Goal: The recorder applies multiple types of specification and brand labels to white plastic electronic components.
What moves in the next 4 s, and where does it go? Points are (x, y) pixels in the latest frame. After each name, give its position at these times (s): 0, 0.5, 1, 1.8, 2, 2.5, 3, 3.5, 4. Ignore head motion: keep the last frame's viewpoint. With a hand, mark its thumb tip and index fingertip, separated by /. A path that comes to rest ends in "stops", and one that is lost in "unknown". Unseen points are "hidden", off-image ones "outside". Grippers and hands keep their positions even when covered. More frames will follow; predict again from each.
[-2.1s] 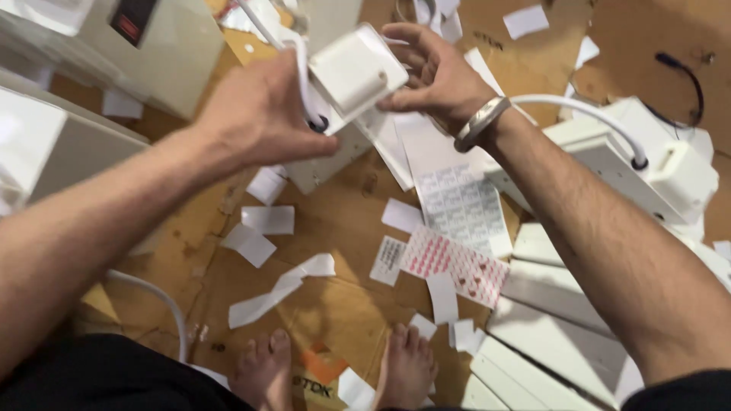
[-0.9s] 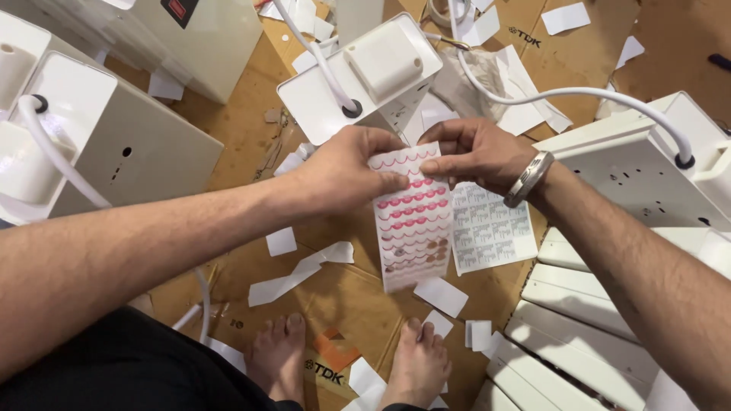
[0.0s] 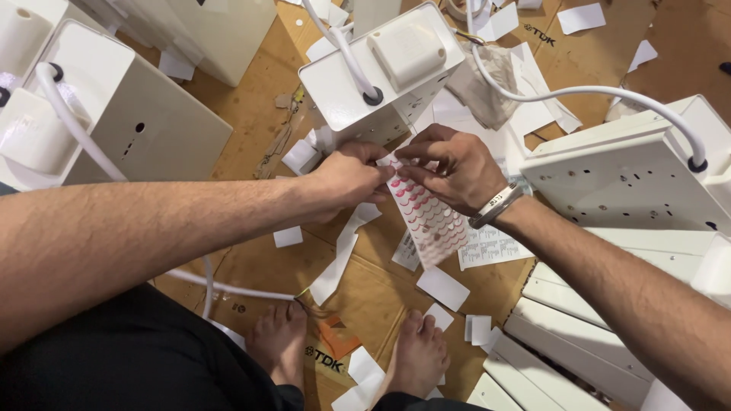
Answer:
white box-shaped electronic unit with cable: (377, 80) (377, 80) (377, 80) (375, 58) (373, 57) (373, 60) (378, 58) (379, 78) (363, 101)
sheet of round pink stickers: (427, 211) (415, 200) (388, 249) stops
left hand: (392, 169)/(396, 174) (389, 166)/(397, 168) (428, 165)/(451, 131) (364, 35)/outside (361, 33)/outside (361, 36)/outside (366, 35)/outside (369, 82)/(347, 18) (323, 113)/(338, 31)
right hand: (404, 172)/(400, 156) (407, 175)/(407, 166) (439, 131)/(440, 131) (380, 129)/(380, 130) (379, 128)/(379, 130) (380, 127)/(390, 135) (382, 125)/(395, 132) (405, 152)/(434, 107) (409, 154)/(417, 97)

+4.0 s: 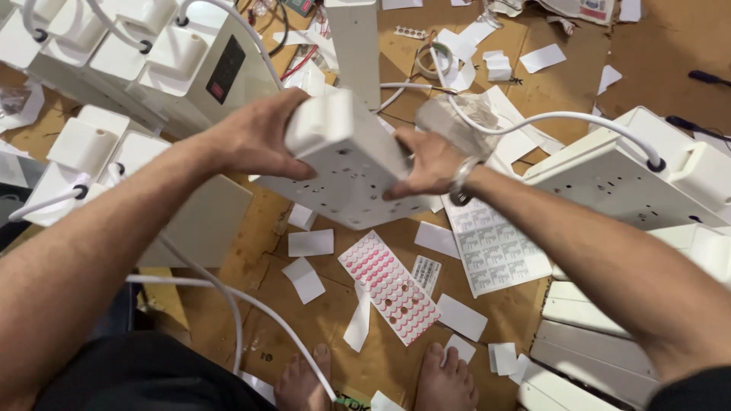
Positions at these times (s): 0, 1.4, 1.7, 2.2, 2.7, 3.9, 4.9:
white box-shaped electronic unit with cable: (343, 162) (341, 160) (330, 152) (325, 138) (341, 152) (366, 178) (363, 178)
left hand: (310, 177)/(315, 112) (314, 188)/(335, 127) (319, 134)/(307, 98) (309, 106)/(304, 65) (305, 126)/(311, 85) (358, 125)/(353, 119) (359, 130)/(355, 126)
right hand: (390, 198)/(391, 150) (359, 202)/(359, 134) (352, 168)/(361, 135) (444, 236)/(466, 199) (380, 159)/(373, 145) (478, 220)/(482, 176) (464, 207)/(495, 153)

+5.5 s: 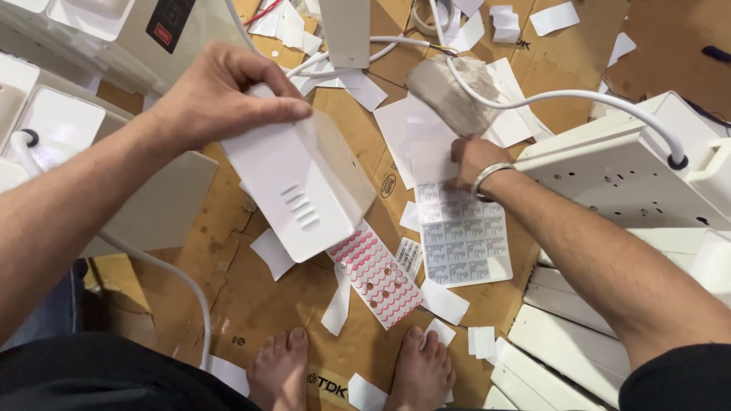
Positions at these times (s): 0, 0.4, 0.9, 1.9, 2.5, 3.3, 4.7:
white box-shaped electronic unit with cable: (297, 174) (319, 180) (322, 168) (312, 159) (326, 167) (313, 163) (343, 154)
sheet of round pink stickers: (375, 275) (375, 275) (375, 275) (375, 275) (310, 305) (324, 285) (396, 239)
sheet of grey specification labels: (459, 217) (459, 217) (440, 230) (442, 226) (420, 222) stops
left hand: (302, 109)/(294, 110) (340, 117)/(322, 116) (342, 103)/(324, 98) (337, 89)/(324, 100) (336, 89)/(322, 90) (321, 80)/(319, 85) (300, 110)/(284, 123)
right hand: (452, 185)/(458, 160) (444, 167)/(462, 137) (390, 211)/(403, 153) (455, 167)/(446, 151) (371, 283)/(316, 276) (394, 226)/(377, 215) (436, 168)/(436, 132)

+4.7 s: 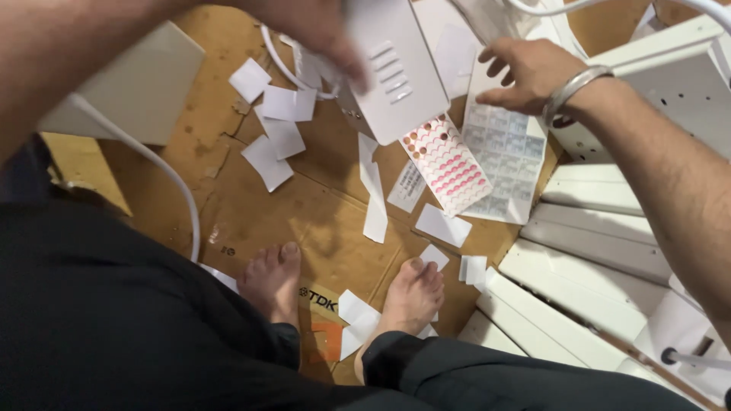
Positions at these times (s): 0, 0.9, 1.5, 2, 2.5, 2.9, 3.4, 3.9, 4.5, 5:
white box-shaped electronic unit with cable: (386, 66) (404, 70) (428, 56) (441, 40) (384, 10) (404, 28) (405, 27) (398, 31) (383, 17) (404, 22)
orange U-shaped template card: (327, 339) (327, 339) (327, 339) (555, 42) outside outside outside outside outside outside
left hand: outside/(324, 14) (285, 252)/(286, 250) (373, 32)/outside (375, 50)/outside outside outside outside outside outside outside
right hand: (483, 105)/(491, 62) (439, 166)/(439, 154) (339, 327)/(333, 320) (563, 59)/(561, 43) outside outside outside outside outside outside

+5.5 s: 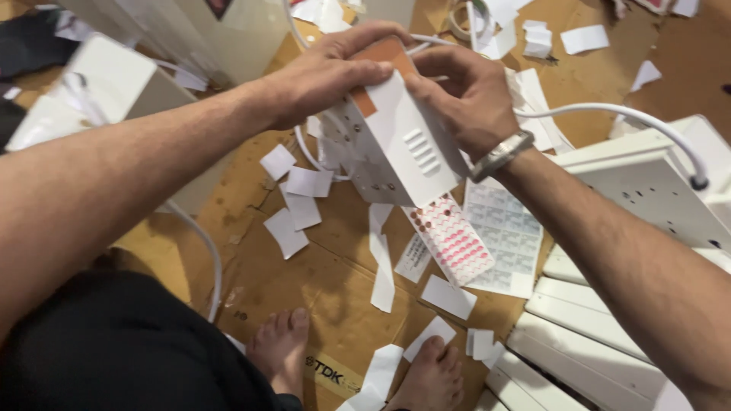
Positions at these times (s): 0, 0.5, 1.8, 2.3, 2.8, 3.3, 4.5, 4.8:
sheet of grey specification labels: (505, 234) (505, 234) (498, 239) (469, 228) (457, 228) stops
orange U-shaped template card: (380, 62) (382, 68) (382, 73) (381, 79) (381, 84) stops
left hand: (388, 74)/(407, 42) (386, 59)/(406, 48) (384, 62)/(389, 79) (382, 67)/(385, 84) (382, 70)/(388, 87) (385, 74)/(385, 94) stops
right hand: (412, 83)/(413, 63) (451, 106)/(442, 113) (466, 211)/(454, 199) (438, 205)/(444, 197) (441, 190)/(433, 183) (441, 189)/(434, 184) (440, 190)/(432, 181) (441, 198)/(446, 188)

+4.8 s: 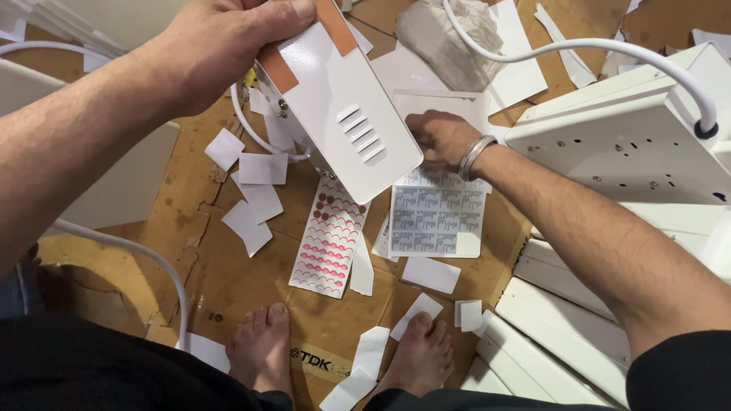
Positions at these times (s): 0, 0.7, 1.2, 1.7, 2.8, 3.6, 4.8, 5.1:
white box-shaped electronic unit with cable: (337, 105) (324, 111) (318, 105) (312, 113) (355, 197) (353, 200) (351, 192) (349, 195)
sheet of grey specification labels: (439, 188) (411, 303) stops
orange U-shaped template card: (302, 32) (291, 32) (288, 28) (280, 29) (337, 101) (343, 103) (336, 93) (334, 94)
small printed specification label: hidden (421, 127) (420, 103) (407, 38) (352, 148) (345, 149) (343, 144) (341, 145)
left hand: (300, 16)/(312, 41) (294, 15)/(310, 40) (292, 14)/(322, 4) (281, 23)/outside (325, 105)/(354, 70) (328, 106)/(356, 74) (324, 100)/(352, 68) (324, 101)/(352, 68)
right hand: (415, 158)/(420, 145) (436, 135)/(431, 131) (433, 107)/(433, 111) (422, 54)/(419, 50) (370, 160)/(400, 114) (365, 157)/(401, 111) (363, 160)/(402, 114) (356, 159)/(395, 115)

